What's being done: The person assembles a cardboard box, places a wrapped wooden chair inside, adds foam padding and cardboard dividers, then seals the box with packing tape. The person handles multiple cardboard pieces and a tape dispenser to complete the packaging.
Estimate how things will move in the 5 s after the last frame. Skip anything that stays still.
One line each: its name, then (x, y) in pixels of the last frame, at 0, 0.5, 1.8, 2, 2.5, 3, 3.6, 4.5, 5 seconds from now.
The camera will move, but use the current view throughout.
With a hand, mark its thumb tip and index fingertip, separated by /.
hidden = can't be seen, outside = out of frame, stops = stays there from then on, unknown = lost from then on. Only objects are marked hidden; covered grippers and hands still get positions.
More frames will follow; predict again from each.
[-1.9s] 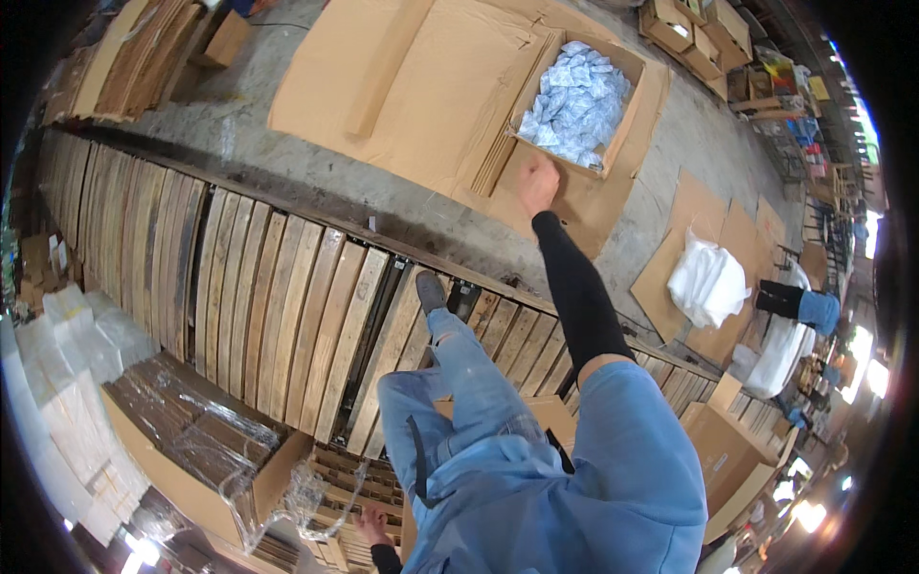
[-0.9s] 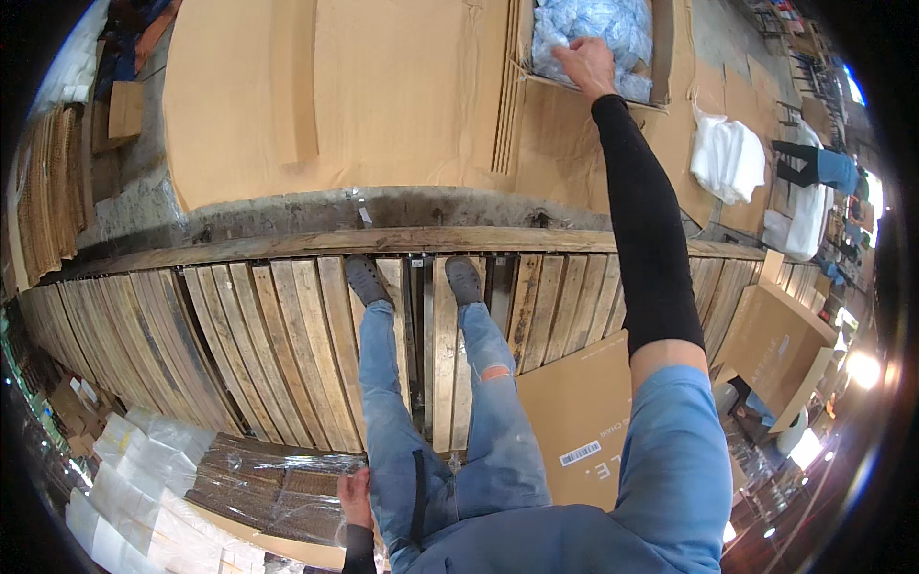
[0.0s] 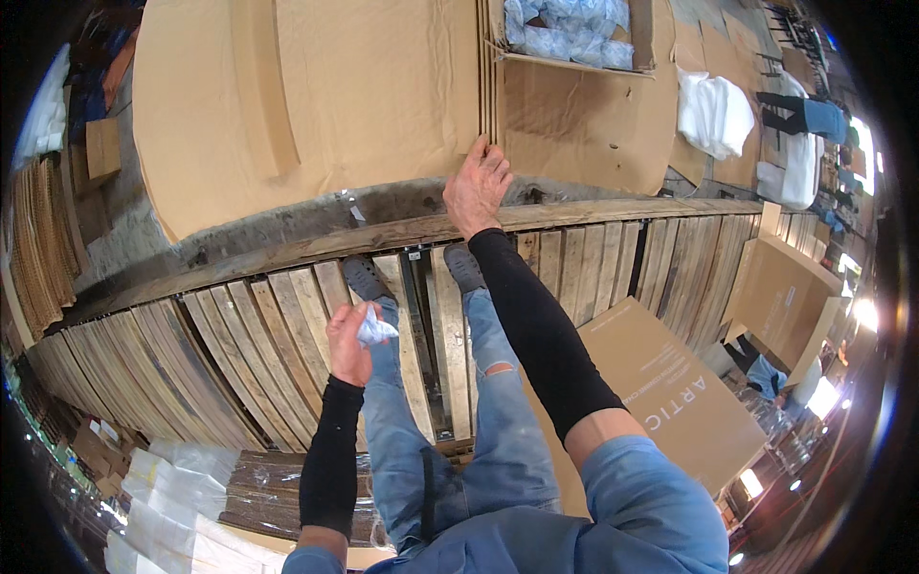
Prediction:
small white packet: (375, 329) (360, 353) (354, 197) (371, 131) (346, 46) stops
bundle of cardboard edge protectors: (488, 72) (499, 65) (494, 47) (492, 57) (467, 82) (400, 73) (156, 279) (223, 498) (166, 556)
angled cardboard strip: (263, 89) (263, 89) (263, 89) (263, 89) (263, 89) (263, 89) (269, 61) (315, 24) (93, 391)
left hand: (360, 306)/(359, 316) (347, 327)/(351, 333) (329, 176)/(342, 174) (358, 109)/(362, 112) (354, 61)/(321, 56) (372, 137)/(415, 125) (211, 314)/(231, 279) (286, 461)/(287, 444) (189, 494)/(191, 487)
right hand: (461, 173)/(486, 138) (474, 146)/(480, 140) (459, 143)/(463, 140) (465, 151)/(472, 143) (470, 191)/(478, 175) (455, 275)/(448, 259) (265, 152)/(301, 97) (351, 164)/(363, 168) (215, 468)/(214, 456)

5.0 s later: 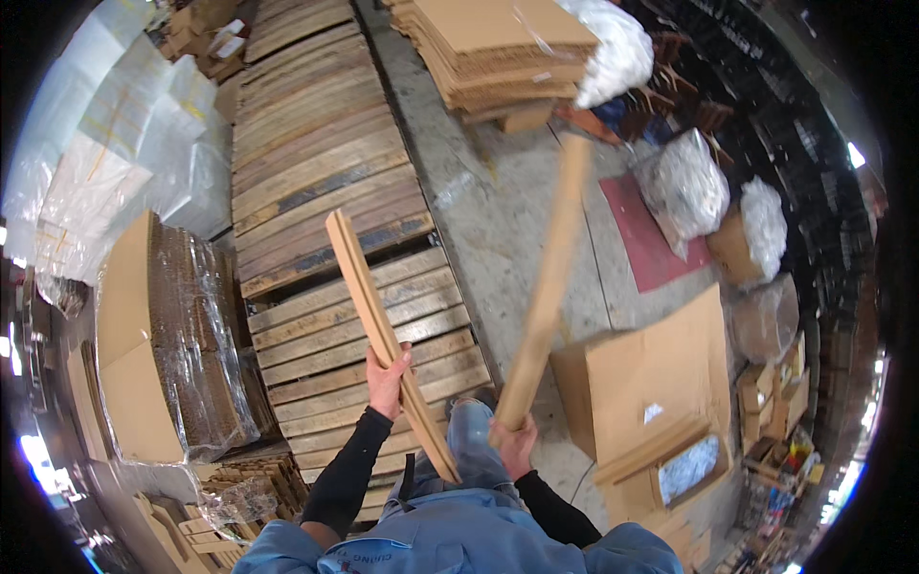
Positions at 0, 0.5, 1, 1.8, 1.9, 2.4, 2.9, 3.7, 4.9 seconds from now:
bundle of cardboard edge protectors: (382, 342) (261, 188) (229, 84) (240, 4) outside outside outside outside outside
angled cardboard strip: (549, 287) (256, 160) hidden hidden hidden hidden hidden hidden hidden
left hand: (408, 354)/(392, 342) (269, 195)/(272, 193) (230, 82)/(236, 83) (238, 3)/(242, 6) outside/(246, 0) outside outside outside outside
right hand: (497, 417)/(504, 415) (348, 275)/(342, 262) (290, 124)/(301, 114) (282, 7)/(286, 6) outside/(288, 0) outside outside outside outside

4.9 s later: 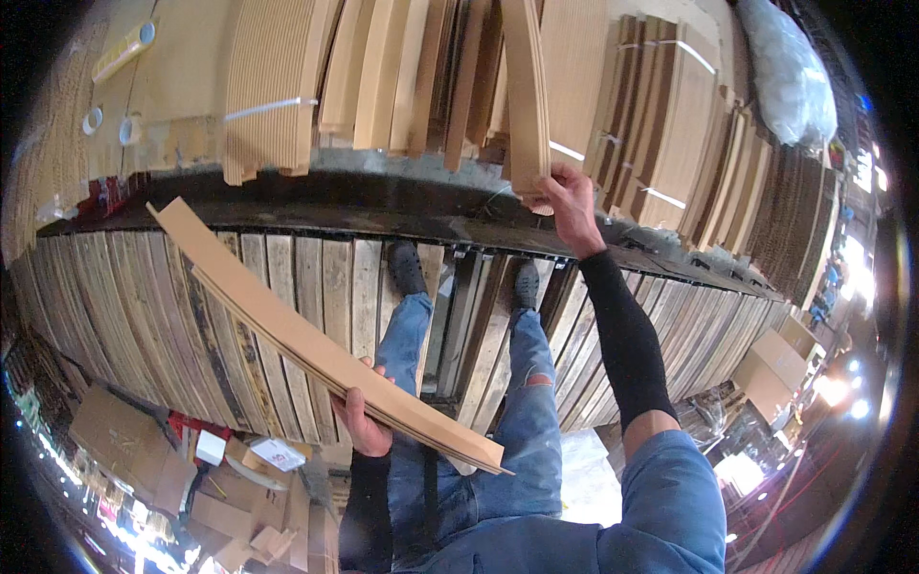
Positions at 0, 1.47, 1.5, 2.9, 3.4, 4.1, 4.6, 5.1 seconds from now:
bundle of cardboard edge protectors: (316, 359) (736, 510) (738, 510) (770, 425) (793, 385) (806, 362) (806, 334) (817, 329)
thin bundle of cardboard edge protectors: (527, 93) hidden hidden (733, 422) (731, 403) (780, 343) (799, 296) (809, 276)
left hand: (352, 389)/(342, 362) (735, 530)/(741, 510) (736, 533)/(742, 513) (774, 426)/(774, 417) (796, 388)/(795, 378) (806, 364)/(806, 358) (808, 336)/(806, 330) (819, 330)/(817, 324)
right hand: (539, 176)/(531, 173) (622, 568)/(637, 564) (624, 567)/(639, 563) (716, 460)/(716, 453) (725, 431)/(721, 428) (773, 378)/(773, 375) (797, 333)/(798, 330) (816, 320)/(815, 314)

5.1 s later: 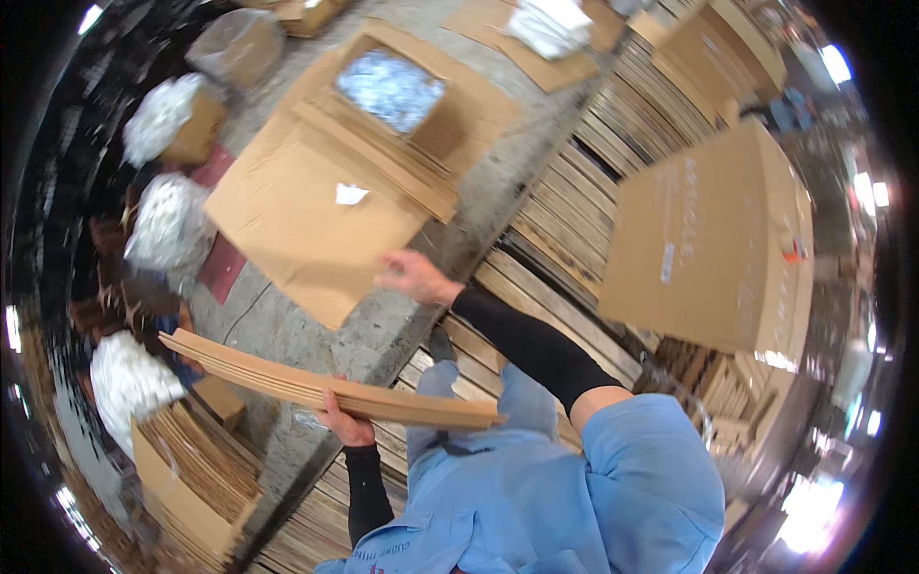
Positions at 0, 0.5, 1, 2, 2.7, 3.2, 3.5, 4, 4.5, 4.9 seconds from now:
bundle of cardboard edge protectors: (327, 393) (467, 205) (652, 44) (739, 12) (749, 26) (740, 4) (742, 9) hidden hidden hidden
short cardboard edge protector: hidden hidden hidden hidden hidden hidden hidden (743, 14) (757, 24) (777, 67)
left hand: (326, 390)/(318, 382) (484, 203)/(461, 189) (666, 56)/(640, 39) (741, 20)/(736, 17) (753, 28)/(748, 27) (745, 7)/(739, 5) (747, 8)/(741, 8) (739, 11)/(734, 12) (723, 7)/(719, 4) (729, 11)/(725, 5)
right hand: (378, 283)/(379, 262) (645, 242)/(641, 220) (680, 113)/(663, 84) (738, 27)/(733, 23) (762, 43)/(757, 40) (749, 29)/(745, 26) (757, 33)/(758, 36) (742, 15)/(739, 16) (761, 26)/(757, 26) (777, 66)/(780, 72)

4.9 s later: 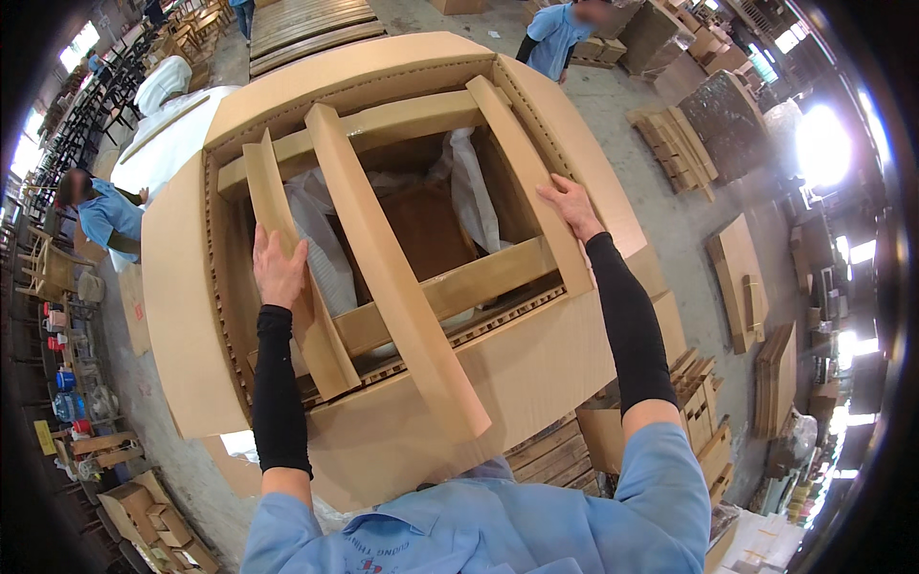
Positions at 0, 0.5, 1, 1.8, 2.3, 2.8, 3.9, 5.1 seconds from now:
short cardboard edge protector: (290, 270) (282, 269) (281, 270) (286, 276) (290, 277) (288, 281) (275, 292) (247, 325)
short cardboard edge protector: (534, 179) (534, 146) (524, 148) (537, 149) (558, 165) (557, 185) (553, 163) (553, 163)
left hand: (300, 243)/(278, 231) (284, 246)/(282, 238) (277, 254)/(277, 245) (285, 261)/(281, 243) (285, 257)/(280, 241) (280, 250)/(277, 236) (262, 264)/(253, 246) (235, 332)/(221, 317)
right hand: (537, 188)/(547, 173) (545, 168)/(546, 148) (533, 177)/(540, 153) (511, 183)/(516, 145) (517, 174)/(525, 134) (532, 216)/(539, 173) (273, 287)/(270, 286) (248, 310)/(246, 314)

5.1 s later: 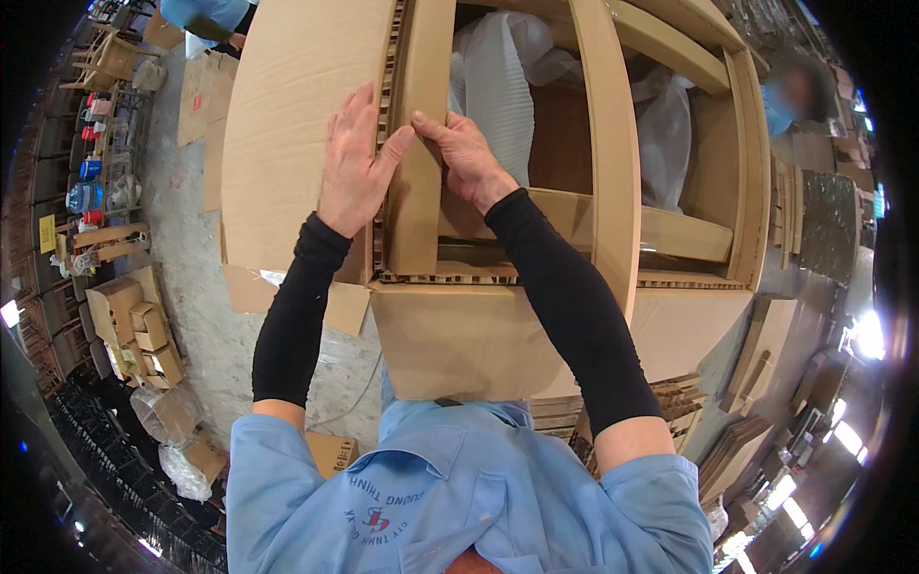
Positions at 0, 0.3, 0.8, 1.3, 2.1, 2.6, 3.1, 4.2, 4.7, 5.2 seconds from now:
long cardboard edge protector: (615, 165) (615, 165) (615, 165) (615, 165) (615, 165) (619, 181) (680, 170) (749, 351) (630, 231) (582, 252)
long cardboard edge protector: hidden hidden hidden hidden hidden hidden (633, 171) (532, 18) (452, 38) (452, 38)
short cardboard edge protector: (421, 129) (426, 91) (418, 80) (414, 88) (412, 145) (418, 149) stops
left hand: (410, 130)/(384, 104) (446, 233)/(439, 205) (436, 247)/(429, 225) (438, 226)/(428, 213) (355, 293)/(323, 291) (428, 273)/(416, 283) (429, 265)/(417, 274) (507, 52)/(518, 28) (462, 92)/(463, 79) (459, 175)/(454, 168)
right hand: (417, 113)/(406, 117) (411, 120)/(407, 129) (400, 8)/outside (392, 17)/outside (390, 114)/(396, 67) (599, 191)/(635, 146) (675, 209)/(703, 156) (694, 401)/(719, 368) (710, 346)/(717, 312) (693, 274)/(699, 259)

